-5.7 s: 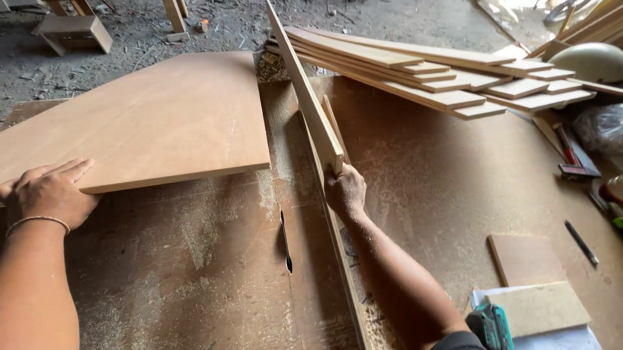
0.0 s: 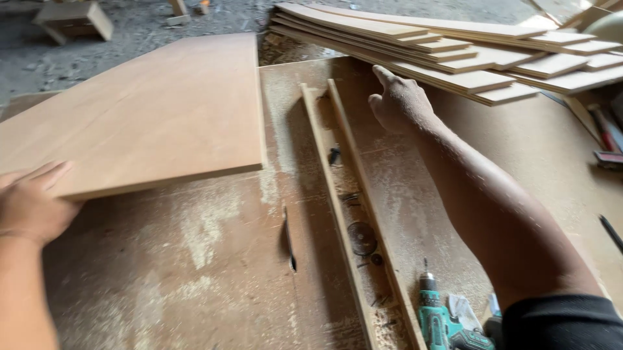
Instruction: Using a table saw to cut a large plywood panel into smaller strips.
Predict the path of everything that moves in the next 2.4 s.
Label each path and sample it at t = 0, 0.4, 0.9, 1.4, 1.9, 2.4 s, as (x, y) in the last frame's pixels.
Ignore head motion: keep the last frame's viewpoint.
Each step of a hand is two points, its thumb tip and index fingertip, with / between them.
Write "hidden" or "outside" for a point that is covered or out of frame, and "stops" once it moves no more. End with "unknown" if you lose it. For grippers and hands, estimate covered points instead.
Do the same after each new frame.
large plywood panel: (156, 112) (117, 127) (126, 125) (124, 121) (111, 115) (126, 125)
left hand: (76, 198)/(69, 175) (85, 196)/(87, 166) (81, 195)/(81, 168) (80, 191)/(77, 163) outside (19, 203)/(25, 208)
right hand: (377, 98)/(382, 59) (207, 197)/(215, 164) (163, 216)/(161, 170) (145, 183)/(163, 144) (246, 132)/(271, 122) (233, 177)/(284, 176)

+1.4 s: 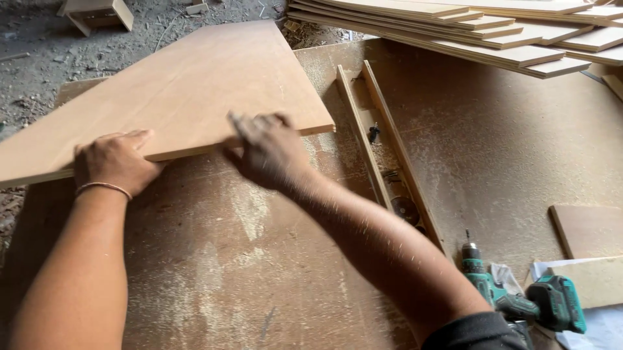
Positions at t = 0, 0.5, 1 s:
large plywood panel: (200, 92) (176, 93) (184, 104)
left hand: (155, 160)/(152, 135) (42, 145)/(16, 161) (81, 182)/(84, 187)
right hand: (226, 147)/(236, 113) (299, 107)/(319, 98) (291, 148)/(337, 147)

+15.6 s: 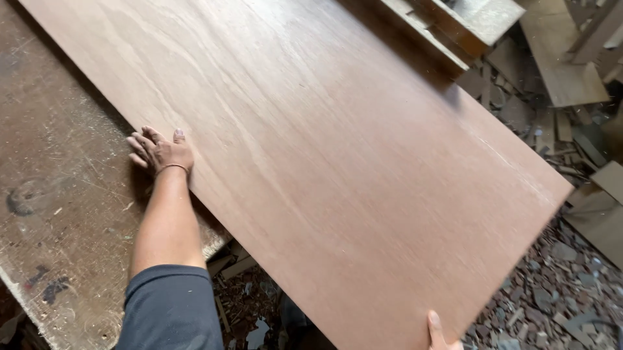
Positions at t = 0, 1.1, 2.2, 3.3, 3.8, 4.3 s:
large plywood panel: (292, 126) (296, 127) (223, 60) (171, 8) outside outside
left hand: (179, 132)/(142, 127) (403, 304)/(371, 288) (302, 203)/(274, 189) (218, 106)/(192, 96) (194, 82)/(167, 69) (200, 64)/(171, 46)
right hand: (428, 311)/(441, 298) (495, 196)/(471, 140) (396, 111)/(374, 72) (310, 32)/(296, 2) (287, 15)/outside (277, 10)/outside

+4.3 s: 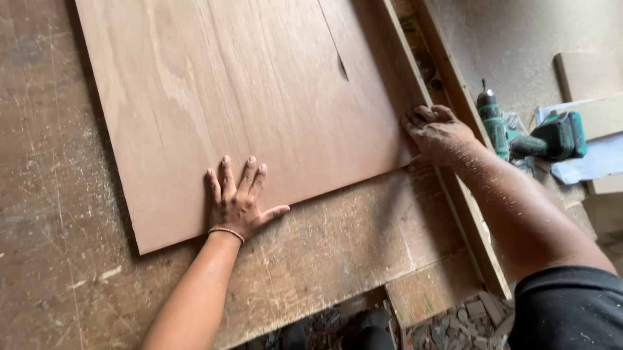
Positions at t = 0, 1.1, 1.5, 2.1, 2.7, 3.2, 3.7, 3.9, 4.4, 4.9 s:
large plywood panel: (234, 78) (236, 51) (229, 53) (220, 9) outside outside outside outside outside outside
narrow plywood strip: hidden hidden (361, 25) outside outside outside outside outside outside outside
left hand: (288, 214)/(263, 169) (285, 144)/(259, 103) (281, 134)/(255, 92) (274, 127)/(249, 82) (277, 107)/(236, 67) (279, 90)/(236, 55) (276, 83)/(236, 56) (276, 84)/(236, 59) (276, 85)/(236, 59) (270, 80)/(231, 58)
right hand: (409, 173)/(404, 118) (398, 107)/(388, 55) (394, 97)/(384, 44) (395, 90)/(388, 37) outside (432, 12)/outside outside outside outside outside

